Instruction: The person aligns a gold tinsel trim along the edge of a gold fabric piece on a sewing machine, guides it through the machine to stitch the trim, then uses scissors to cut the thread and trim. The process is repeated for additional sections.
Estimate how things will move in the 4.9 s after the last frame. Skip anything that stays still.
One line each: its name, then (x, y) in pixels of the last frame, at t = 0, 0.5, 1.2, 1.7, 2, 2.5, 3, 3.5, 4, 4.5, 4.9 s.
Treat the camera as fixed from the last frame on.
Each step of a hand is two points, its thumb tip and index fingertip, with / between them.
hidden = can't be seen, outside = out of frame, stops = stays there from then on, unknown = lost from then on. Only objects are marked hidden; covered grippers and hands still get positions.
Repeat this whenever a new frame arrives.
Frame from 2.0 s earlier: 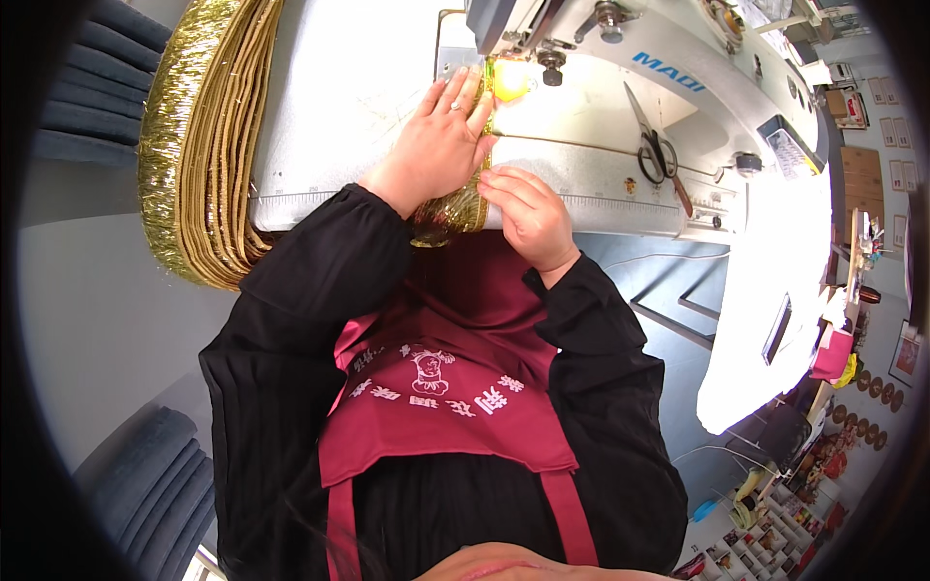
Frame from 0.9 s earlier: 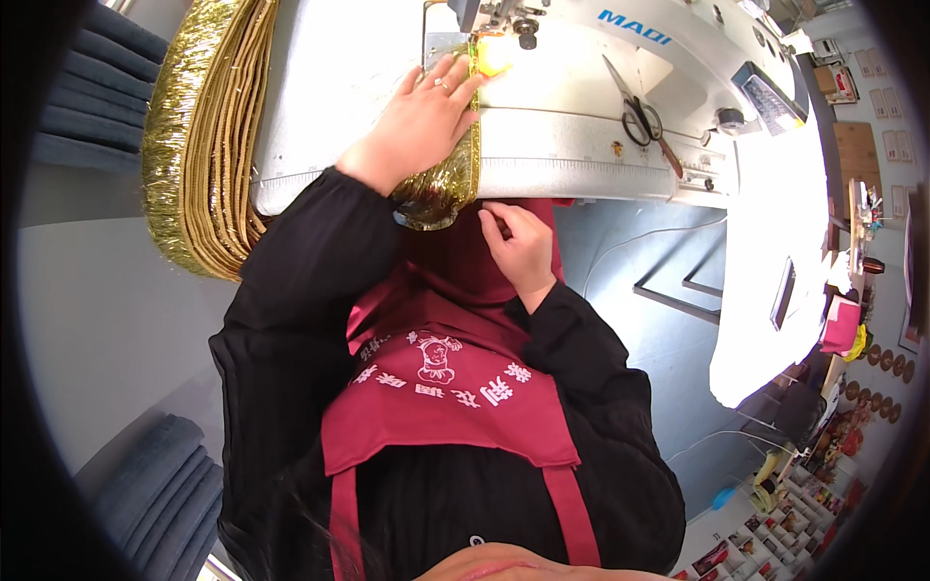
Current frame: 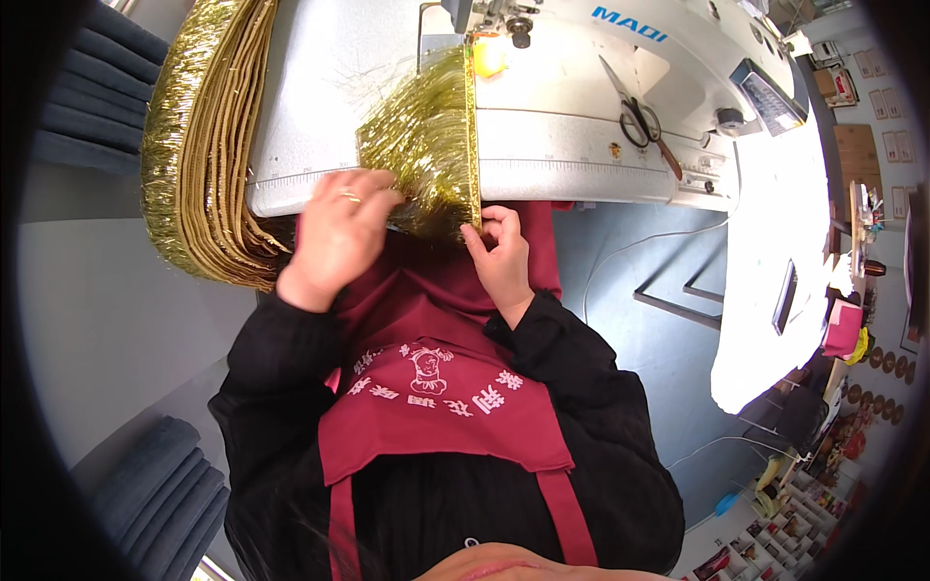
gold tinsel fringe strip: (424, 145) (421, 127) (420, 129) (419, 130) (417, 131) (415, 141) (418, 146) (429, 138) (430, 128) (428, 115) (430, 110)
narrow gold glitter ribbon: (474, 160) (475, 146) (474, 149) (473, 150) (464, 149) (459, 147) (472, 159) (473, 154) stops
left hand: (371, 204)/(389, 198) (448, 192)/(480, 166) (457, 199)/(484, 177) (460, 199)/(486, 177) (450, 195)/(471, 176) (455, 230)/(459, 217) (485, 274)/(487, 253) (484, 262)/(489, 243) stops
right hand: (467, 228)/(481, 215) (478, 230)/(483, 226) (470, 245)/(481, 235) (468, 239)/(478, 238) (481, 236)/(467, 228) (470, 236)/(477, 205) (488, 252)/(480, 240) (489, 247)/(484, 236) stops

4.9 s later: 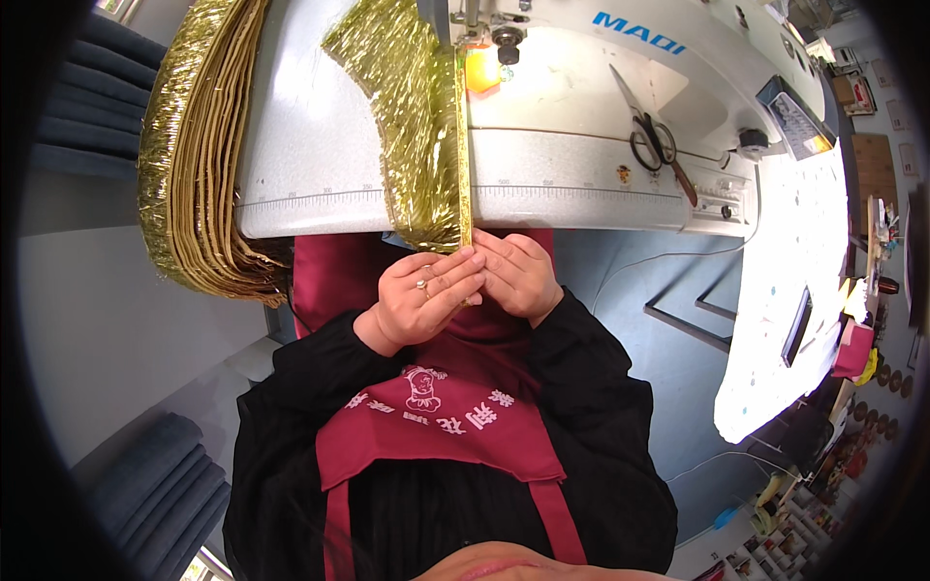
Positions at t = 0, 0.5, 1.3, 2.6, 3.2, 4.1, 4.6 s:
gold tinsel fringe strip: (416, 131) (414, 113) (413, 123) (427, 182) (410, 148) stops
narrow gold glitter ribbon: (465, 174) (480, 175) (444, 199) (406, 289) (435, 257) (430, 255) (426, 249)
left hand: (477, 291)/(480, 273) (491, 292)/(492, 270) (447, 338)/(448, 294) (322, 272)/(348, 245) (212, 216)/(245, 178) (440, 356)/(445, 317) (432, 353)/(437, 315)
right hand: (478, 273)/(474, 263) (487, 268)/(486, 261) (465, 268)/(469, 258) (480, 325)/(501, 315) (731, 325)/(671, 315) (555, 251)/(555, 237) (451, 253)/(436, 237)

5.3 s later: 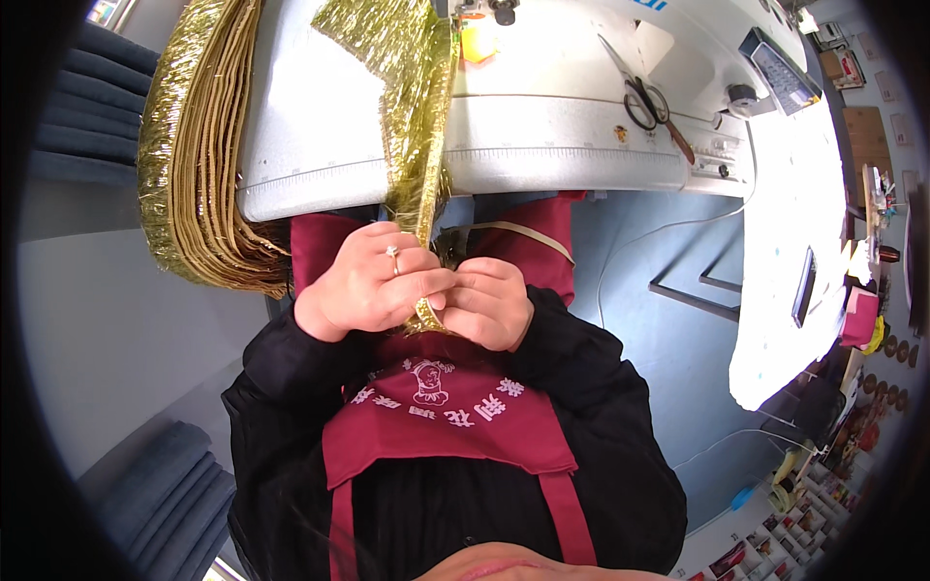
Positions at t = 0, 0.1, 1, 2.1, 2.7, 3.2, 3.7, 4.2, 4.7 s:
gold tinsel fringe strip: (411, 109) (412, 105) (393, 131) (384, 143) (416, 166) (475, 180) (478, 161) (445, 197) (367, 205)
narrow gold glitter ribbon: (427, 211) (419, 207) (402, 222) (377, 212) (418, 245) (599, 244) (631, 240) (604, 236) (470, 222)
left hand: (442, 296)/(451, 278) (436, 297)/(439, 279) (409, 290)/(407, 274) (392, 314)/(361, 274) (354, 253)/(355, 237) (424, 269)/(429, 249) (408, 266)/(406, 246) (300, 247)/(317, 210) (190, 139)/(223, 131)
right hand: (436, 311)/(439, 310) (442, 287)/(444, 280) (471, 216)/(467, 212) (465, 244)/(461, 235) (448, 269)/(438, 266) (524, 238)/(558, 164) (653, 175)/(603, 120) (612, 172)/(567, 149) (445, 262)/(433, 226)

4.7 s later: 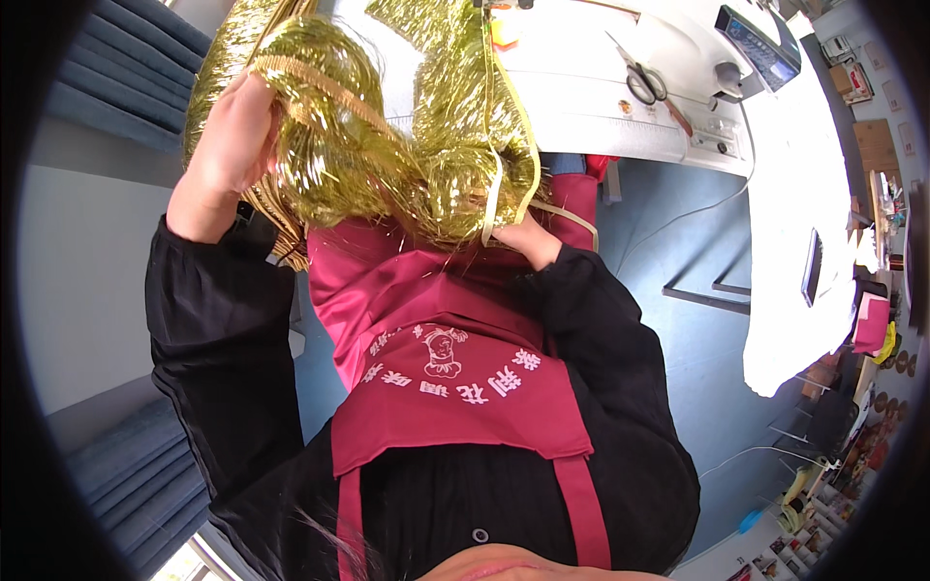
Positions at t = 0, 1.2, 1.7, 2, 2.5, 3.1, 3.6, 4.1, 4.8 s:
gold tinsel fringe strip: (407, 153) (427, 141) (394, 107) (384, 145) (351, 130) (343, 104) (361, 112) (457, 117) (460, 96)
narrow gold glitter ribbon: (494, 189) (576, 156) (548, 171) (577, 202) (532, 185) (501, 196) (592, 207) (575, 201) (529, 145)
left hand: (265, 69)/(293, 71) (324, 113)/(350, 99) (458, 195)/(459, 150) (330, 130)/(334, 105) (215, 89)/(254, 72) (236, 60)/(235, 28) (279, 99)/(303, 84) (400, 121)/(404, 116) (446, 194)/(439, 163)
right hand: (470, 224)/(460, 191) (486, 123)/(461, 134) (468, 67)/(402, 68) (507, 95)/(456, 106) (446, 210)/(440, 180) (494, 245)/(475, 238) (589, 291)/(580, 298) (585, 306)/(583, 314) (517, 214)/(509, 188)

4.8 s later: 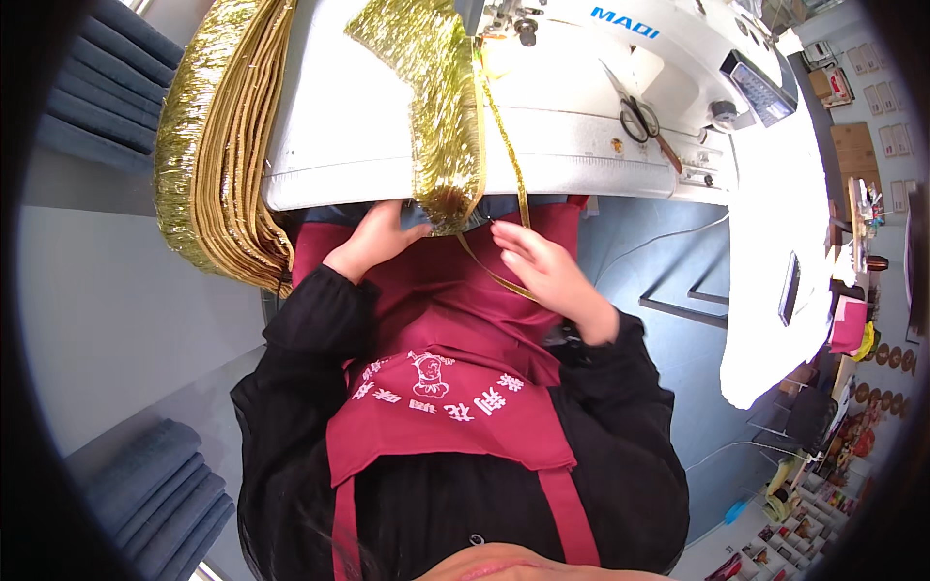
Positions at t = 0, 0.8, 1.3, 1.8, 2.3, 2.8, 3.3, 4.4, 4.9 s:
gold tinsel fringe strip: (443, 123) (424, 157) (429, 131) (417, 104) (413, 126) (419, 119) (427, 114) (424, 111) (425, 126)
narrow gold glitter ribbon: (522, 196) (522, 196) (522, 196) (522, 196) (522, 196) (522, 196) (515, 183) (501, 187) (502, 190)
left hand: (429, 228)/(421, 194) (352, 187)/(355, 184) (393, 44)/(393, 27) (431, 191)/(459, 188) (384, 230)/(394, 225) (436, 210)/(458, 191) (443, 204)/(466, 188) (445, 200)/(471, 178) (456, 225)/(474, 211)
right hand: (504, 257)/(495, 228) (456, 232)/(457, 219) (480, 238)/(477, 233) (458, 265)/(462, 242) (458, 275)/(460, 251) (481, 267)/(485, 261) (509, 207)/(517, 198) (475, 228)/(476, 223) (477, 229)/(479, 221)

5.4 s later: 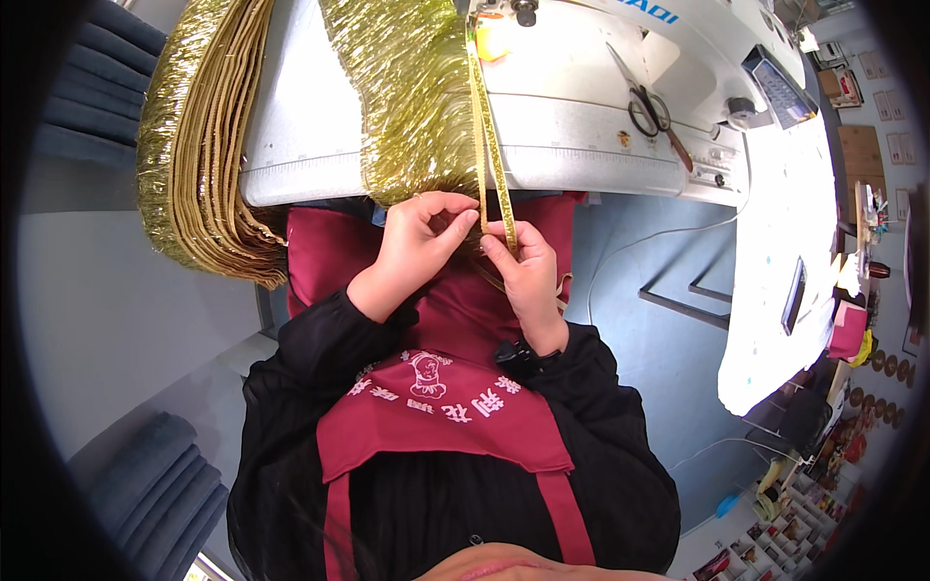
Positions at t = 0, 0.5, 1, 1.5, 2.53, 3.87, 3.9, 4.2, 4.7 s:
gold tinsel fringe strip: (418, 116) (413, 112) (418, 112) (416, 97) (415, 110) (426, 115) stops
narrow gold glitter ribbon: (503, 196) (486, 201) (511, 193) (434, 212) (479, 143) stops
left hand: (468, 216)/(470, 206) (461, 210)/(461, 202) (458, 218)/(462, 205) (436, 182)/(456, 149) (490, 253)/(505, 216) (497, 251)/(509, 211) stops
right hand: (484, 239)/(483, 229) (467, 245)/(465, 230) (515, 239)/(503, 243) (513, 257)/(493, 245) (491, 241)/(484, 229) stops

